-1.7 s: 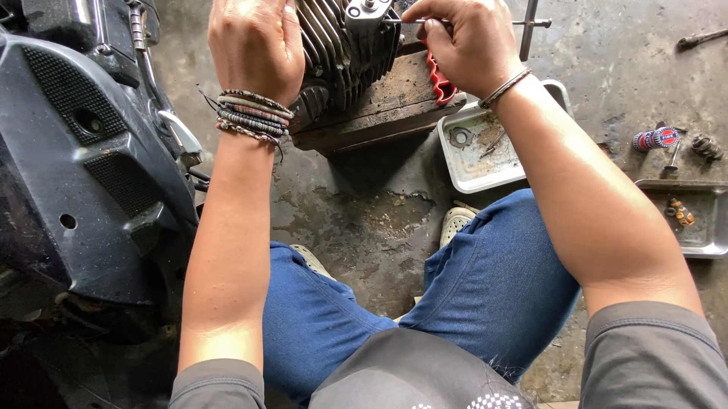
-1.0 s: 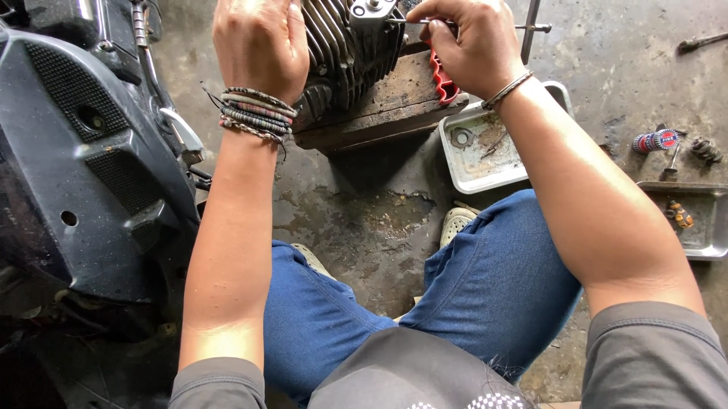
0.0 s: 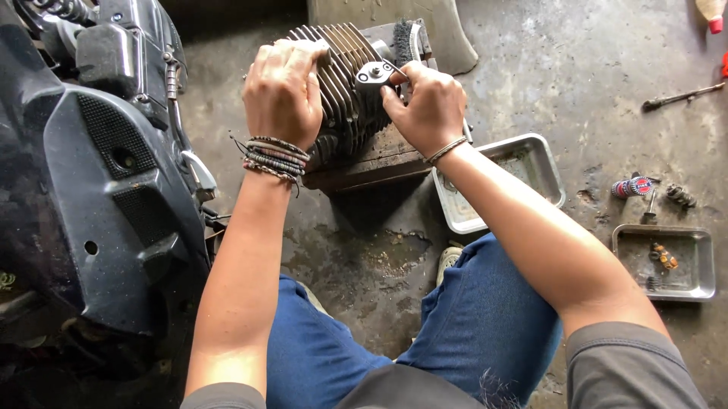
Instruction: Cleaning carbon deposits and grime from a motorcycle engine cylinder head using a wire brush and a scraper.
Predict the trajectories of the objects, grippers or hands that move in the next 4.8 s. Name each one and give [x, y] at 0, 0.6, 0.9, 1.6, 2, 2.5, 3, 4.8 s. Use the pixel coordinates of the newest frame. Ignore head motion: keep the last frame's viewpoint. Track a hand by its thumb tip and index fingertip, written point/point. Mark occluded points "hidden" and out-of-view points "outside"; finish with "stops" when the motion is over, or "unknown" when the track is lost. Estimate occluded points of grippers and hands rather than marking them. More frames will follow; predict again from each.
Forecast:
metal T-handle scraper tool: [429, 68] [436, 73] [418, 68] [399, 81] [395, 77] [401, 74] [417, 64] hidden
left hand: [309, 67]/[319, 51] [308, 60]/[320, 49] [311, 59]/[321, 47] [308, 63]/[319, 44] [305, 62]/[317, 40] [305, 59]/[314, 36] [308, 56]/[314, 30] [288, 39]/[286, 71]
right hand: [390, 87]/[397, 85] [429, 69]/[424, 77] [410, 77]/[421, 69] [413, 85]/[398, 63] [410, 82]/[396, 63] [414, 75]/[400, 62] [405, 76]/[399, 68] [409, 71]/[395, 65]

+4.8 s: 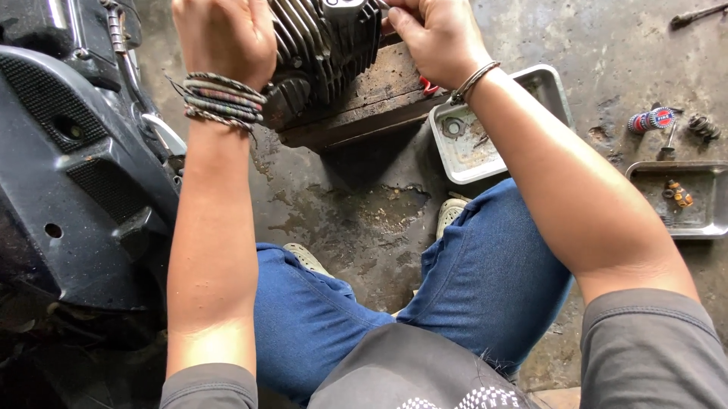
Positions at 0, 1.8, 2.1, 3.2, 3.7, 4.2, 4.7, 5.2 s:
finned motorcycle cylinder head: [313, 45] hidden [303, 48] [290, 61] [295, 66] [328, 48] [326, 44] [322, 37]
metal T-handle scraper tool: hidden hidden [471, 48] [365, 21] [388, 24] [440, 112] [463, 121] [481, 70]
right hand: [395, 14]/[379, 9] [380, 22]/[406, 27] [360, 53]/outside [348, 61]/[361, 22] [352, 55]/[383, 55] [368, 20]/[413, 58] outside/[411, 20] [423, 45]/[423, 45]

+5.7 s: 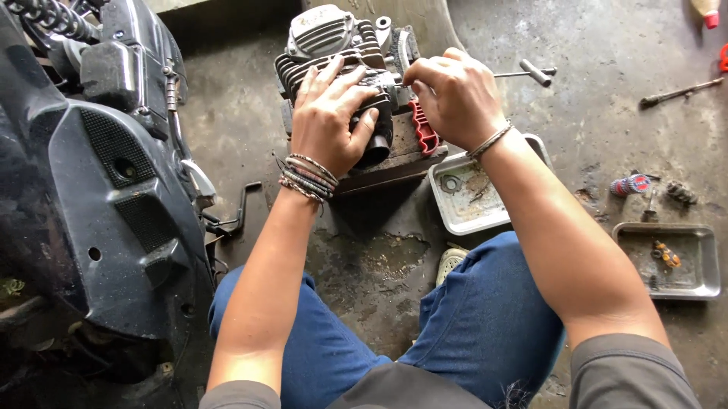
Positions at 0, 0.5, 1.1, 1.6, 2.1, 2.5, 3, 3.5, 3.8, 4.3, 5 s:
metal T-handle scraper tool: [500, 75] [500, 69] [503, 73] [493, 89] [496, 94] [500, 92] [501, 92] [501, 85] [502, 87] [501, 88] [497, 97]
right hand: [420, 82]/[411, 85] [417, 88]/[410, 90] [414, 85]/[409, 86] [410, 96]/[408, 95] [411, 100]/[409, 98] [416, 105]/[415, 105] [414, 97]/[412, 95] [412, 92]/[411, 90] [414, 96]/[412, 94] [411, 95]/[410, 93] [410, 87]/[410, 83]

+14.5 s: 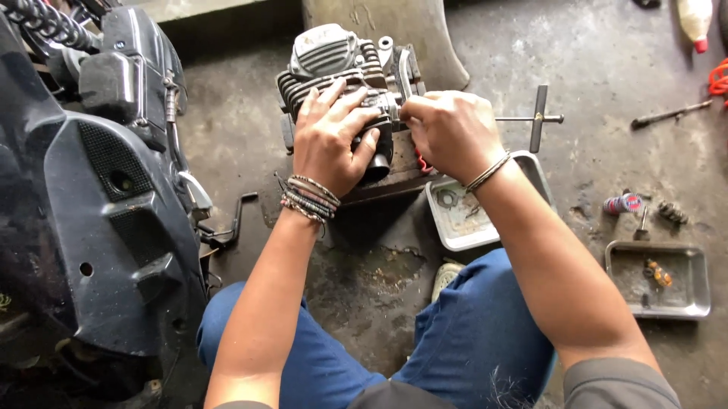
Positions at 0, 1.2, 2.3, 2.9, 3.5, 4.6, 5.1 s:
metal T-handle scraper tool: [503, 118] [503, 118] [503, 115] [502, 114] [500, 117] [501, 103] [503, 105]
right hand: [413, 123]/[412, 117] [414, 109]/[410, 109] stops

